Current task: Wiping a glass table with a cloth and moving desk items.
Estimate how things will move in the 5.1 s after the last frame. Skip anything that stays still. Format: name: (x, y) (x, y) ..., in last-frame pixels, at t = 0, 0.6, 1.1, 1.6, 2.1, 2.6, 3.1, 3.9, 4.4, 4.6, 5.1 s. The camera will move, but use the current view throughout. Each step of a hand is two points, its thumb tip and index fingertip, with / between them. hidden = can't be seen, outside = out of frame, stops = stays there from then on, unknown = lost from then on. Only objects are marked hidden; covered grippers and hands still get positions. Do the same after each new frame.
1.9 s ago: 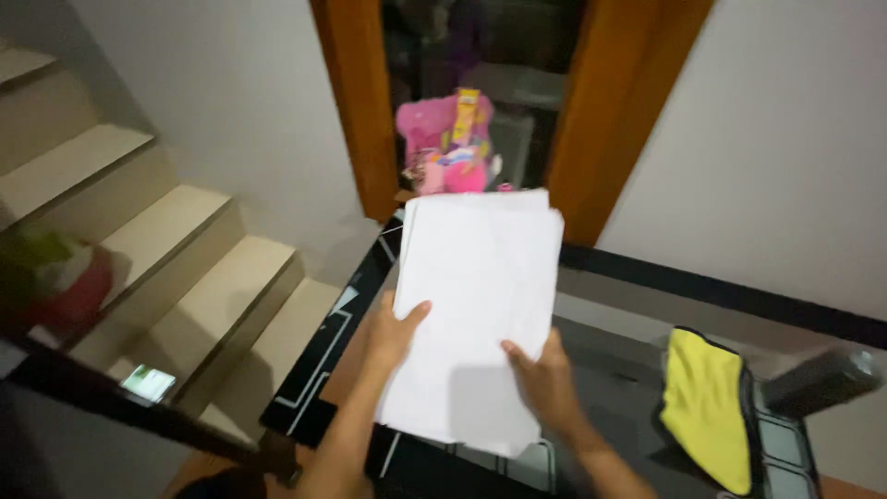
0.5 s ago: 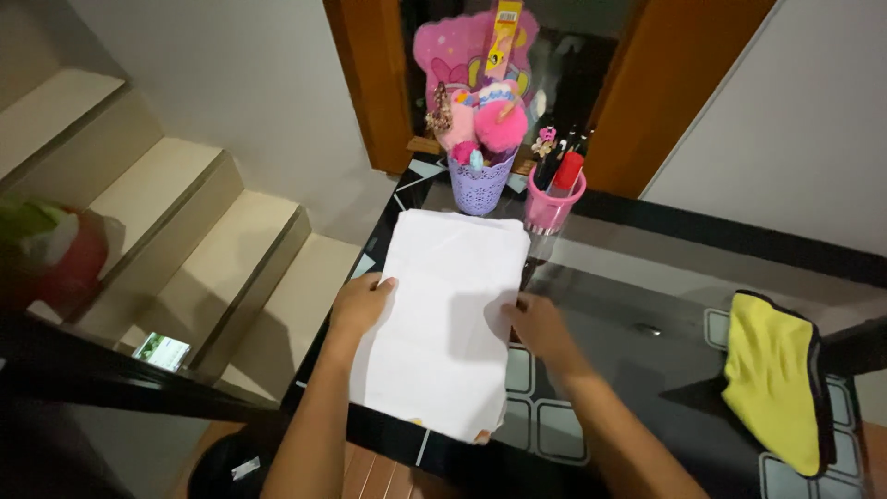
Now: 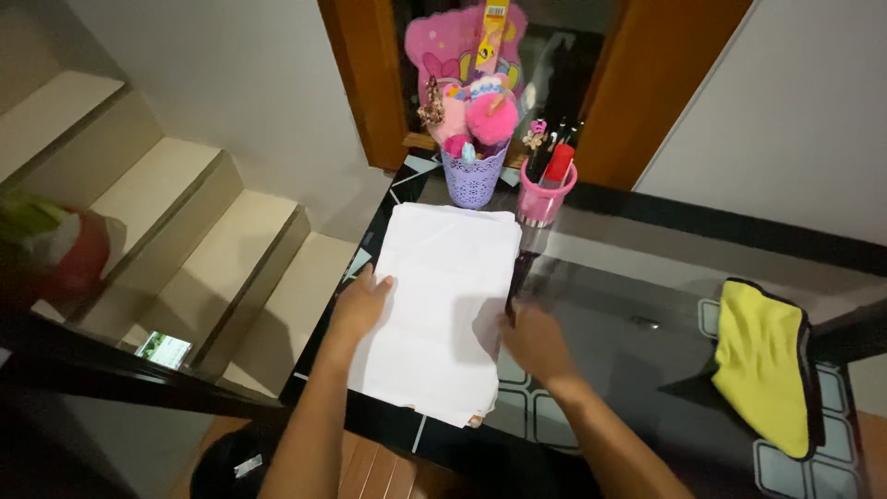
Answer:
stack of white paper: (437, 310) (434, 324) (416, 297) stops
yellow cleaning cloth: (764, 365) (764, 365) (746, 369) outside (847, 413) outside outside outside (625, 305) (762, 422) (711, 352)
left hand: (393, 281)/(375, 268) (450, 343)/(424, 299) (596, 322)/(578, 277) (728, 336)/(701, 290) (731, 333)/(704, 290) (736, 336)/(705, 291) (743, 337)/(712, 291) (636, 315)/(616, 275) (628, 307)/(609, 264) (626, 308)/(608, 267) (634, 318)/(614, 280)
right hand: (497, 319)/(500, 319) (492, 276)/(495, 242) (686, 359)/(708, 332) outside (788, 424)/(785, 373) outside outside (823, 349)/(843, 320) (597, 328)/(601, 288) (743, 433)/(740, 399) (656, 364)/(680, 326)

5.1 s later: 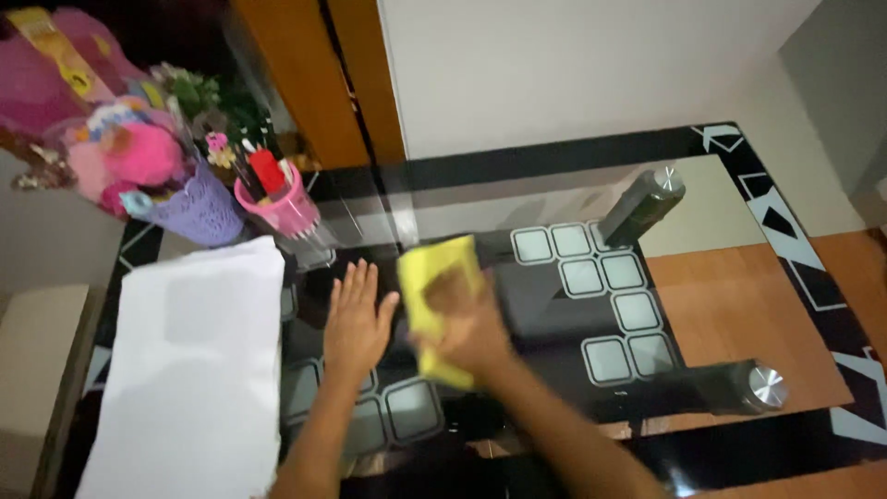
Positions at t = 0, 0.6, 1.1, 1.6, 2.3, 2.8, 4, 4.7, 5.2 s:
yellow cleaning cloth: (446, 308) (701, 277) (778, 376) (638, 371) (621, 332) (748, 244) (471, 343) (441, 259) (722, 204)
left hand: (394, 295)/(367, 265) (530, 364)/(491, 326) (540, 355)/(501, 322) (541, 358)/(502, 326) (541, 357)/(504, 325) (538, 356)/(500, 323) (408, 247)/(385, 220) stops
right hand: (422, 333)/(434, 285) (650, 297)/(667, 263) (766, 379)/(754, 348) (637, 390)/(629, 342) (615, 350)/(607, 308) (702, 254)/(717, 219) (473, 353)/(462, 325) (435, 266)/(434, 242) (687, 199)/(709, 174)

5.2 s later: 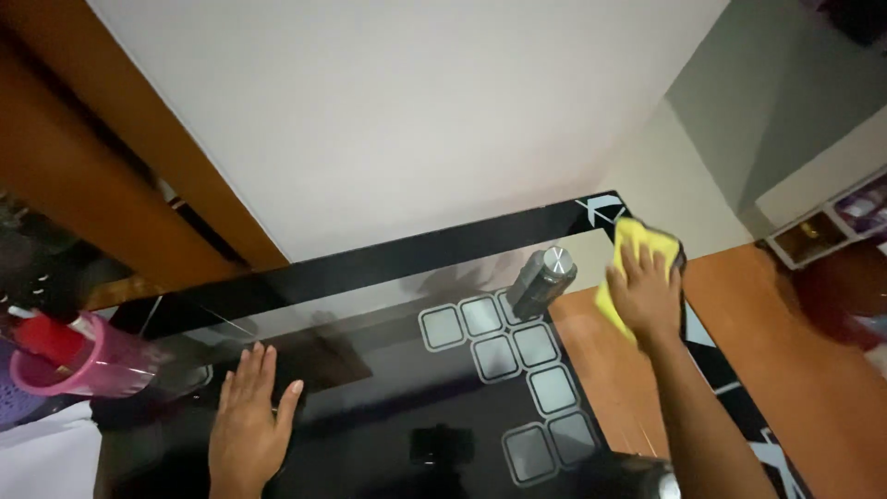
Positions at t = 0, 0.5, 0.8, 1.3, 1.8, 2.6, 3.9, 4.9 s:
yellow cleaning cloth: (639, 274) (480, 393) (658, 252) (403, 448) (372, 282) (429, 382) (568, 469) (414, 498)
left hand: (297, 380)/(265, 348) (309, 384)/(269, 345) (312, 382)/(272, 346) (286, 393)/(241, 361) (208, 472)/(160, 440) (210, 473)/(177, 434) (222, 479)/(197, 437) (359, 441)/(337, 396)
right hand: (603, 272)/(622, 242) (476, 403)/(459, 365) (617, 253)/(631, 218) (400, 469)/(377, 421) (339, 300)/(355, 257) (400, 393)/(424, 371) (533, 464)/(546, 426) outside/(413, 463)

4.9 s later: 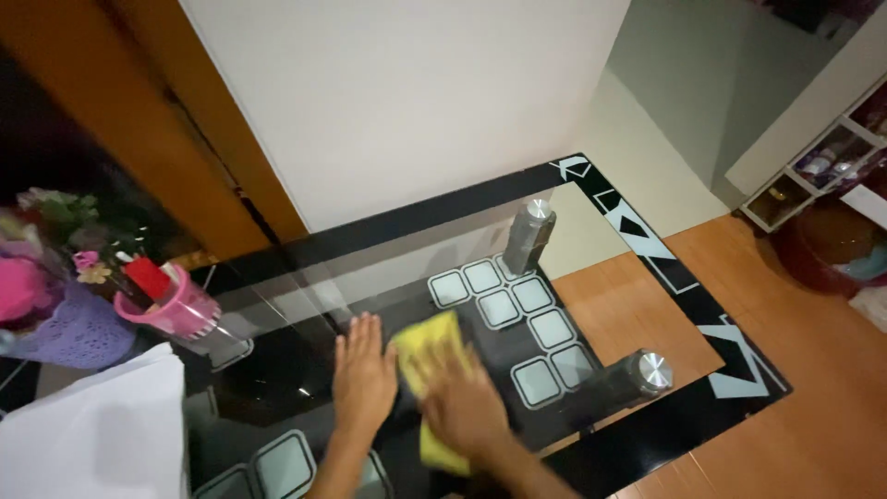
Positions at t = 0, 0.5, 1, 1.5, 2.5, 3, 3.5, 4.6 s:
yellow cleaning cloth: (439, 388) (637, 268) (594, 311) (475, 219) (580, 385) (582, 294) (619, 276) (387, 347)
left hand: (390, 349)/(370, 317) (433, 325)/(403, 301) (432, 321)/(403, 299) (429, 325)/(397, 297) (439, 327)/(406, 303) (421, 361)/(387, 334) (403, 373)/(361, 351) (372, 377)/(336, 357)
right hand: (442, 396)/(435, 362) (605, 267)/(613, 242) (577, 311)/(568, 284) (472, 229)/(473, 221) (578, 399)/(559, 364) (568, 305)/(568, 275) (592, 283)/(592, 254) (379, 359)/(374, 336)

